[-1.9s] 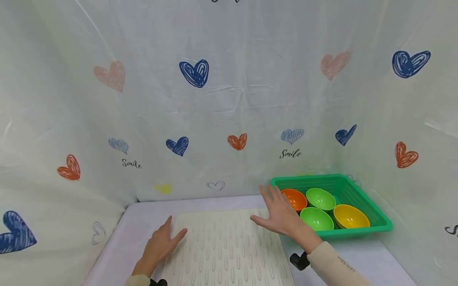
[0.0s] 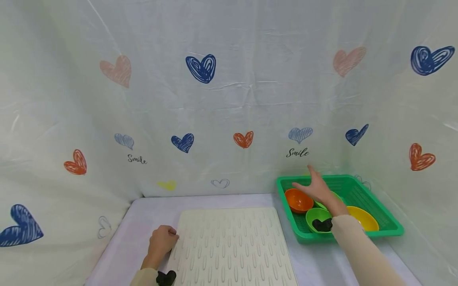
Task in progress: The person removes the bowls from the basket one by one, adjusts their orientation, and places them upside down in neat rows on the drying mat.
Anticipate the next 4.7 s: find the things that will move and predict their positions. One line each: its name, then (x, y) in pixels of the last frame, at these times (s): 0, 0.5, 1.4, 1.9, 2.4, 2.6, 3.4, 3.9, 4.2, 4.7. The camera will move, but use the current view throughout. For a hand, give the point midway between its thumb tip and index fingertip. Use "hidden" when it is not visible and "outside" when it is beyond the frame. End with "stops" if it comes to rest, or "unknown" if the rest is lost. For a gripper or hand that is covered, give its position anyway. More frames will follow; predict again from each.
orange plastic bowl: (299, 200) (299, 200) (297, 199) (296, 199) (296, 195) (297, 193) (294, 194) (282, 198) (275, 202) (266, 208)
right hand: (301, 175) (296, 186) (294, 196) (295, 200) (295, 196) (295, 194) (293, 194) (279, 198) (272, 202) (262, 208)

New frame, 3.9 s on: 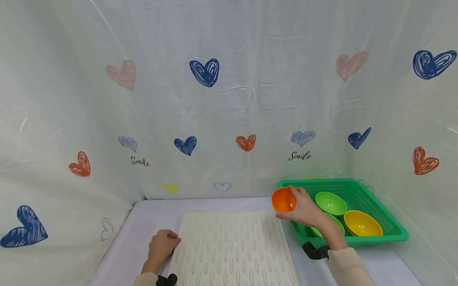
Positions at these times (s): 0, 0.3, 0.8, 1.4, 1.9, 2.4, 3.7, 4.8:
orange plastic bowl: (285, 201) (277, 205) (269, 210) (257, 220) (251, 227) (247, 231) (240, 234) (239, 234)
left hand: (174, 243) (174, 243) (174, 243) (174, 243) (174, 243) (174, 243) (226, 234) (231, 236)
right hand: (282, 201) (274, 205) (265, 211) (251, 221) (246, 228) (241, 231) (234, 235) (233, 235)

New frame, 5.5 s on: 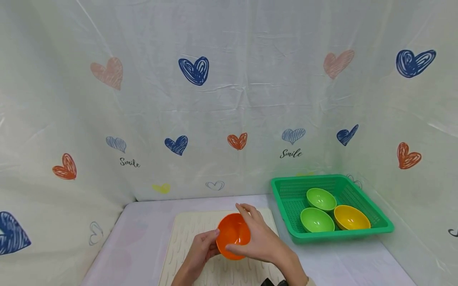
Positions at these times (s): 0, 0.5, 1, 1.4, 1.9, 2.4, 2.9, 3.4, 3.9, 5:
orange plastic bowl: (233, 236) (228, 227) (227, 227) (230, 234) (232, 237) (235, 239) (238, 242) (238, 241) (236, 243) (223, 238)
left hand: (221, 234) (216, 227) (222, 234) (225, 244) (228, 249) (231, 252) (235, 254) (232, 251) (225, 246) (215, 243)
right hand: (228, 226) (241, 218) (250, 218) (247, 228) (243, 237) (240, 239) (238, 240) (237, 241) (236, 243) (224, 240)

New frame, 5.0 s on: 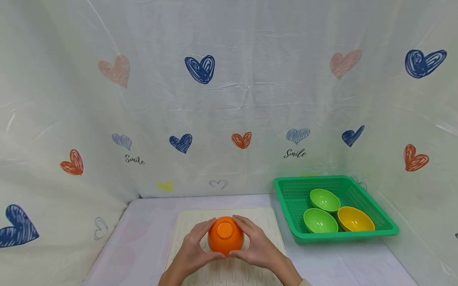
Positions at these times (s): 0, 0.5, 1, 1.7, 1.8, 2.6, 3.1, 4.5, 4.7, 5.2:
orange plastic bowl: (226, 236) (213, 236) (201, 235) (193, 229) stops
left hand: (218, 241) (205, 240) (193, 237) (184, 230) (184, 230) (183, 229) (184, 228) (168, 245) stops
right hand: (227, 238) (214, 238) (205, 234) (196, 228) (196, 228) (194, 227) (194, 226) (194, 226) (195, 225) (215, 198)

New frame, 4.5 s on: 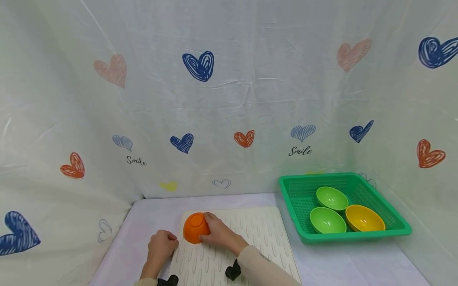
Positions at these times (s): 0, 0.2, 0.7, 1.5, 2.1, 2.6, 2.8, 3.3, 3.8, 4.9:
light green plastic bowl: (332, 199) (332, 199) (332, 199) (332, 199) (332, 199) (330, 197) (329, 197) (323, 189) (308, 190) (268, 209)
right hand: (197, 227) (199, 226) (218, 199) (295, 172) (320, 184) (328, 196) (329, 198) (321, 188) (306, 189) (264, 208)

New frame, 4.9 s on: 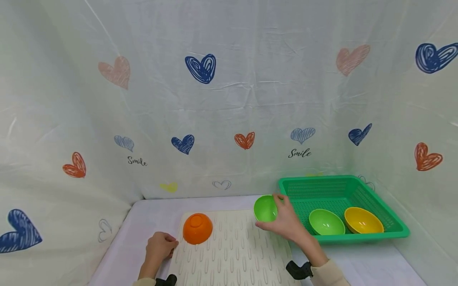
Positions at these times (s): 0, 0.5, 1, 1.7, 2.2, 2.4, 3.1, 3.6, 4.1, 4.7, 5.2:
light green plastic bowl: (268, 210) (255, 218) (246, 227) (245, 228) (239, 230) (237, 233) (235, 237) (236, 238) (238, 239) (238, 230) (240, 229)
left hand: (172, 248) (172, 248) (172, 248) (180, 220) (211, 225) (221, 234) (227, 240) (224, 237) (225, 233) (234, 237) (237, 244)
right hand: (263, 209) (251, 217) (240, 227) (236, 229) (232, 231) (230, 233) (228, 238) (231, 232) (241, 220) (244, 220) (240, 229)

